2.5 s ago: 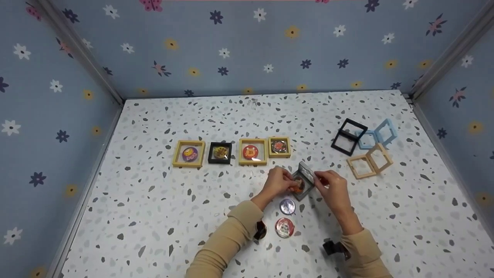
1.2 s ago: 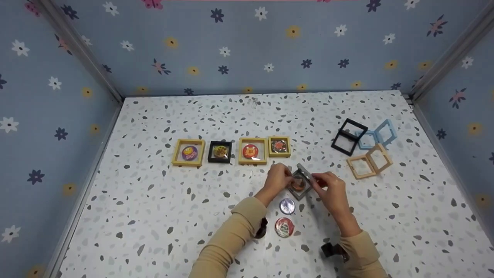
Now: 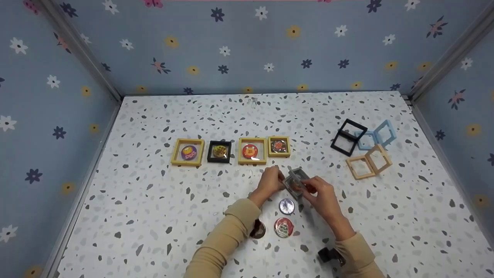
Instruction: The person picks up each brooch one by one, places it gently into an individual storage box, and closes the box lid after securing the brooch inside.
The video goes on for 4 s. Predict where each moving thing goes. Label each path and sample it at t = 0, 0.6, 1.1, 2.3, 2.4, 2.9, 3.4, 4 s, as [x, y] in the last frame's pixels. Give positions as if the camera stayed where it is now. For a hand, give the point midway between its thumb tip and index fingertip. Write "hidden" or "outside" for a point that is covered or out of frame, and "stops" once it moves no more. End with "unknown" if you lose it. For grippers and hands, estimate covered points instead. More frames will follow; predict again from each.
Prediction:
left hand: [278, 179] [277, 178] [278, 178] [281, 178] [283, 179] [290, 184] stops
right hand: [295, 183] [290, 189] [288, 192] [309, 182] [318, 177] [362, 158] [382, 156] [381, 156]

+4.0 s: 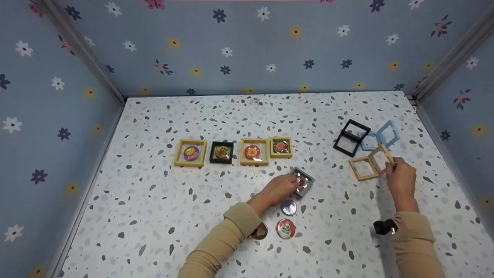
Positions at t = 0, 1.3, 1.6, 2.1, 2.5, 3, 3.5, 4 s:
gray display box: [300, 182] [269, 184] [259, 184] [244, 184] [231, 185] [214, 184] [196, 186] [186, 186]
orange and dark round brooch: [300, 183] [269, 183] [259, 183] [244, 184] [231, 184] [214, 184] [196, 185] [186, 185]
beige display box: [372, 164] [356, 172] [348, 176] [336, 180] [329, 182] [322, 184] [317, 185] [313, 188]
left hand: [292, 185] [263, 185] [253, 186] [238, 188] [227, 187] [209, 187] [192, 188] [181, 188]
right hand: [384, 157] [367, 164] [359, 168] [347, 171] [339, 173] [332, 174] [325, 175] [322, 177]

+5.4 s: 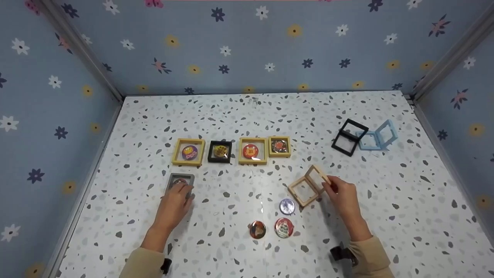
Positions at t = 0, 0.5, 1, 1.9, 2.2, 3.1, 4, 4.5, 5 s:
dark brown round brooch: [257, 229] [257, 229] [257, 229] [257, 229] [258, 231] [262, 225] [286, 199] [295, 192] [301, 192]
left hand: [188, 189] [217, 199] [240, 219] [256, 233] [256, 230] [259, 223] [283, 198] [291, 191] [295, 190]

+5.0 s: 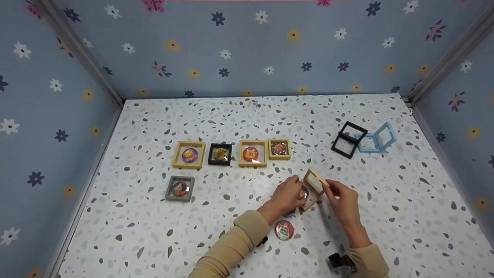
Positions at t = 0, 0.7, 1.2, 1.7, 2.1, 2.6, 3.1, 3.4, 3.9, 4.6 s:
right hand: [318, 179] [318, 179] [318, 179] [318, 179] [318, 180] [310, 187] [301, 195] [298, 198] [295, 200] [295, 202]

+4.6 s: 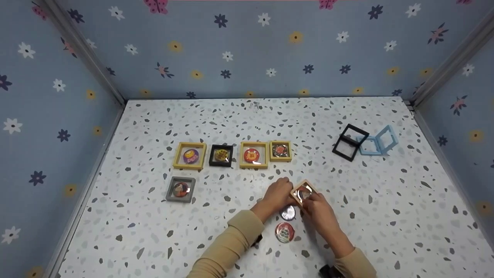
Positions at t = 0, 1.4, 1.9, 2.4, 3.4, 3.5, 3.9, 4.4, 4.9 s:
beige display box: [305, 194] [308, 195] [309, 196] [308, 193] [264, 184] [260, 184] [246, 183] [233, 183] [225, 185]
dark brown round brooch: [305, 194] [307, 194] [308, 194] [307, 191] [264, 184] [260, 184] [245, 182] [232, 182] [224, 184]
black hinged display box: [350, 142] [350, 142] [350, 142] [351, 142] [350, 142] [350, 143] [348, 143] [342, 148] [329, 162]
left hand: [288, 194] [299, 196] [299, 195] [297, 193] [254, 186] [250, 185] [234, 185] [227, 182] [218, 186]
right hand: [296, 204] [337, 161] [354, 137] [358, 128] [359, 128] [359, 129] [357, 131] [352, 137] [339, 151]

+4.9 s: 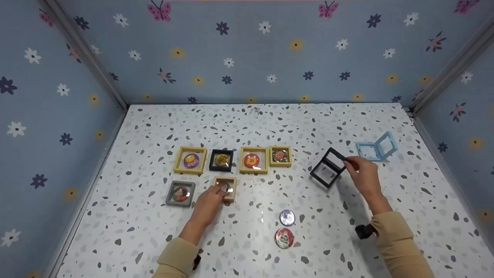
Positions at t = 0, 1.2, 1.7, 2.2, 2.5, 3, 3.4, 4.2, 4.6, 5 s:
beige display box: [225, 189] [213, 193] stops
dark brown round brooch: [224, 188] [212, 192] stops
black hinged display box: [329, 168] [306, 187] stops
left hand: [217, 191] [206, 195] [207, 195] [220, 199] [238, 200] [261, 203] [277, 206] [283, 212] [282, 214] [284, 208]
right hand: [338, 157] [315, 175] stops

